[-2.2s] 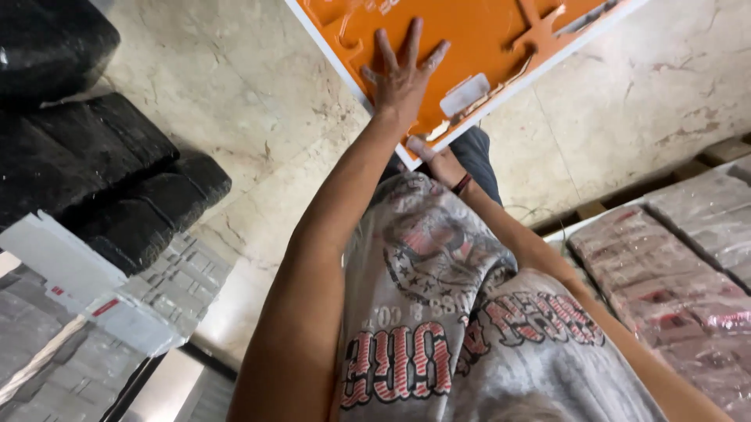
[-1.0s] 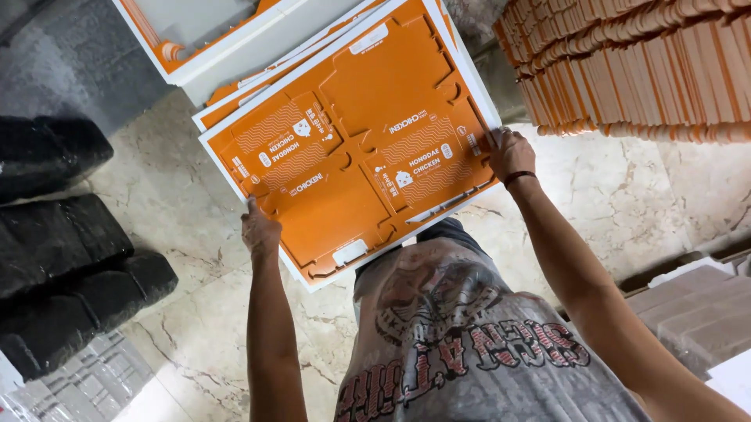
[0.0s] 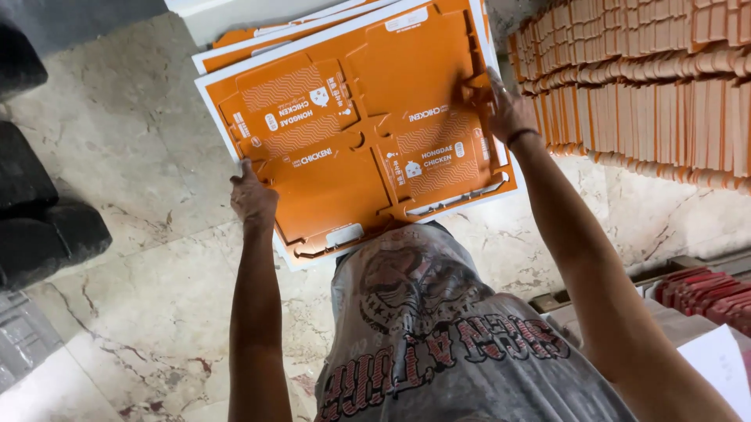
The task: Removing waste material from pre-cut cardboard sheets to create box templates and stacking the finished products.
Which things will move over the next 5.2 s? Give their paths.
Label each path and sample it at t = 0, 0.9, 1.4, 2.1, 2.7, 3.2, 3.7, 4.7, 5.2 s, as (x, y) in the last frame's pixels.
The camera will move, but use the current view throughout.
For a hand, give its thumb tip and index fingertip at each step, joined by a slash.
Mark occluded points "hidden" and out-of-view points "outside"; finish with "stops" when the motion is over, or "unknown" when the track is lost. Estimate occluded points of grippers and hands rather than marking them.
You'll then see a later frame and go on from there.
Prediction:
orange and white cardboard waste frames: (366, 129) (370, 124) (380, 127) (378, 124) (383, 125) (387, 123) (382, 125) outside outside
left hand: (265, 194)/(249, 162) (204, 207)/(204, 157) (272, 187)/(252, 151) (271, 182)/(253, 150) (245, 174)/(241, 142) (273, 174)/(262, 150) (242, 188)/(234, 138) outside outside
right hand: (486, 107)/(488, 78) (563, 65)/(527, 28) (509, 93)/(490, 71) (497, 104)/(487, 70) (515, 75)/(500, 52) (516, 93)/(494, 70) (527, 118)/(516, 109) outside outside

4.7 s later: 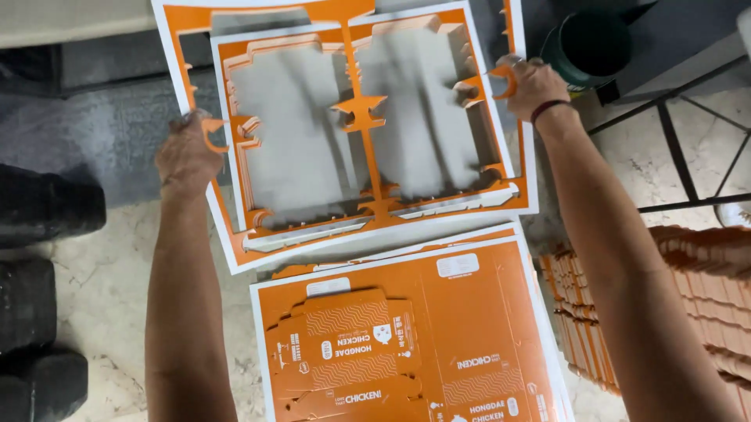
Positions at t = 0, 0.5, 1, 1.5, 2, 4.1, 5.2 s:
orange and white cardboard waste frames: (359, 113) (365, 113) (365, 110) hidden hidden (377, 210) (377, 210)
bunch of orange box templates: (350, 387) (350, 387) (350, 387) (350, 387) (346, 391) outside hidden
stack of orange printed cardboard sheets: (422, 358) (422, 358) (422, 358) (422, 358) (422, 358) (392, 344) (397, 406)
left hand: (205, 160)/(208, 119) (237, 144)/(244, 114) (248, 156)/(229, 97) outside/(247, 416) outside/(278, 420) (422, 362)/(405, 330) (402, 395)/(430, 391)
right hand: (524, 96)/(500, 62) (484, 100)/(476, 76) (480, 116)/(486, 73) (466, 380)/(485, 345) (412, 412)/(421, 381) outside (617, 298)/(638, 289)

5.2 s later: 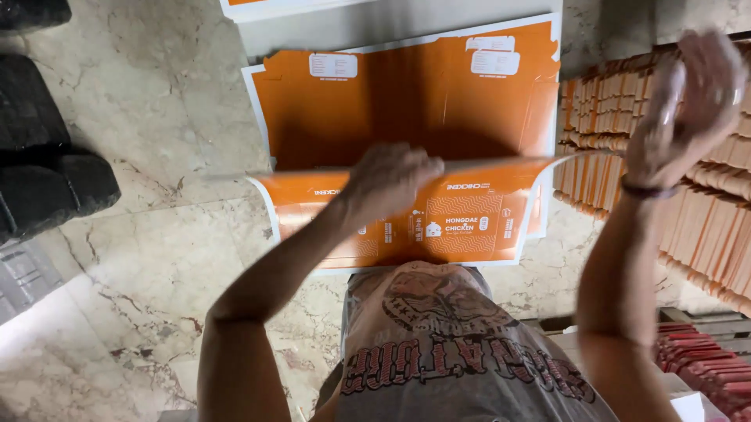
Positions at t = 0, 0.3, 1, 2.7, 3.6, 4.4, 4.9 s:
stack of orange printed cardboard sheets: (399, 193) (423, 253) (424, 258) (406, 277) (398, 267) (400, 261) (379, 232)
few orange box templates: (458, 105) (458, 105) (457, 138) (331, 159) (273, 187) (293, 178) (195, 235)
left hand: (406, 173)/(434, 170) (444, 293)/(447, 285) (430, 288)/(451, 290) (483, 339)/(473, 349) (459, 332)/(458, 338) (446, 316)/(439, 322) (404, 258)/(452, 231)
right hand: (677, 61)/(715, 38) (472, 93)/(473, 23) (450, 101)/(444, 42) (342, 67)/(335, 27) (317, 128)/(308, 94) (318, 97)/(313, 85) (366, 107)/(399, 112)

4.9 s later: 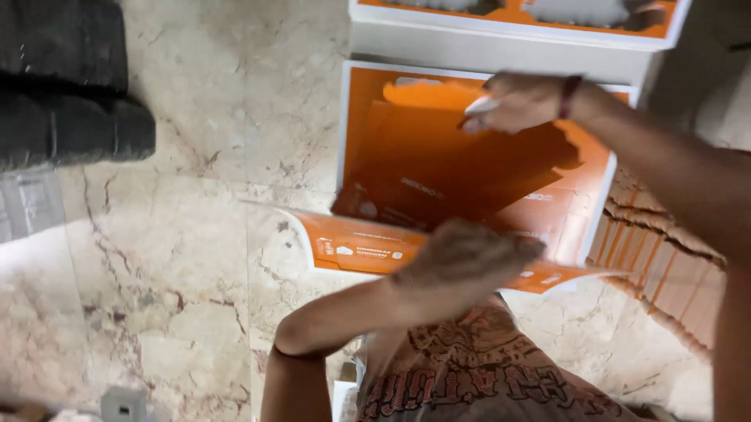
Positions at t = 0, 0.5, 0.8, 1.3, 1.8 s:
stack of orange printed cardboard sheets: (428, 246) (451, 166) (502, 195) stops
few orange box templates: (452, 158) (505, 162) (528, 164) (735, 233) outside
left hand: (476, 268)/(535, 253) (483, 84)/(496, 51) (491, 116)/(473, 79) (687, 155)/(747, 93) outside

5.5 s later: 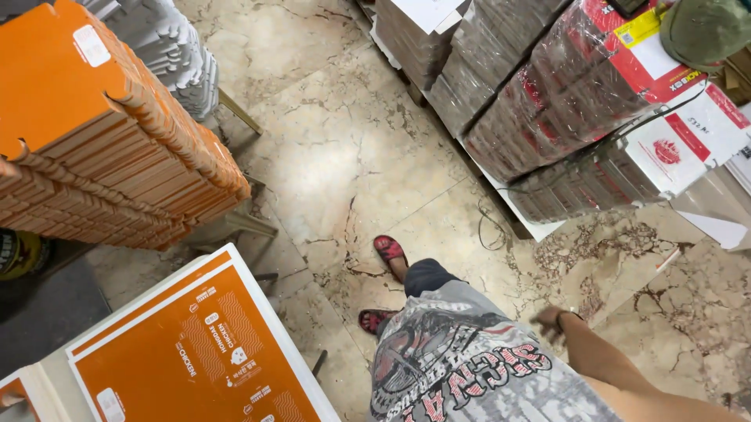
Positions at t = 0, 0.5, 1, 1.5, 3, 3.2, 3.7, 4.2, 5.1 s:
stack of orange printed cardboard sheets: (194, 358) (194, 358) (194, 358) (196, 400) (186, 404) (185, 396) (188, 395) (211, 376) (192, 398)
right hand: (523, 318)/(536, 318) (466, 252)/(466, 248) (509, 230)/(513, 227) (398, 189)/(399, 183) (230, 237)/(217, 230) (234, 245)/(233, 232) (225, 238)/(228, 228) (237, 234)/(229, 226) (234, 239)/(232, 226)

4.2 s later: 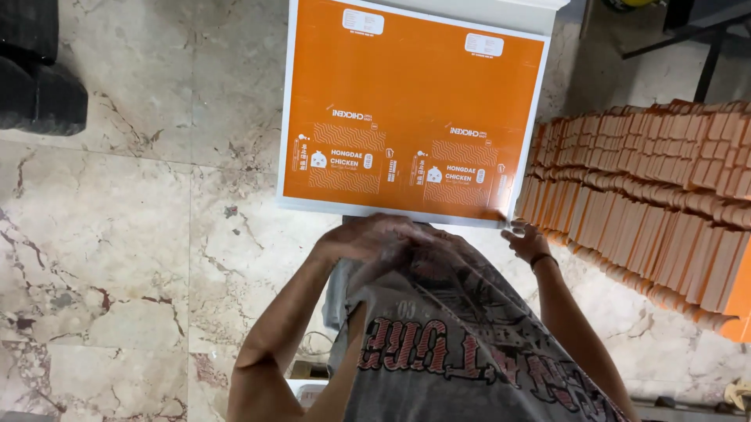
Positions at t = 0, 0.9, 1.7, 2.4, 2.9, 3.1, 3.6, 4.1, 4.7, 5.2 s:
stack of orange printed cardboard sheets: (408, 117) (409, 116) (410, 112) (411, 111) (424, 112) (424, 115) (431, 114) (447, 118) (419, 121) (412, 121)
left hand: (404, 257)/(425, 239) (303, 171)/(273, 151) (291, 184)/(279, 174) (293, 183)/(281, 173) (288, 185)/(278, 173) (284, 191)/(276, 173) stops
right hand: (500, 233)/(511, 226) (495, 210)/(507, 214) (500, 213)/(507, 212) (494, 208)/(514, 216) (504, 204)/(501, 207) (500, 205)/(494, 211) (505, 201)/(502, 207) (493, 209)/(492, 221) (505, 211)/(510, 216) (495, 211)/(508, 207)

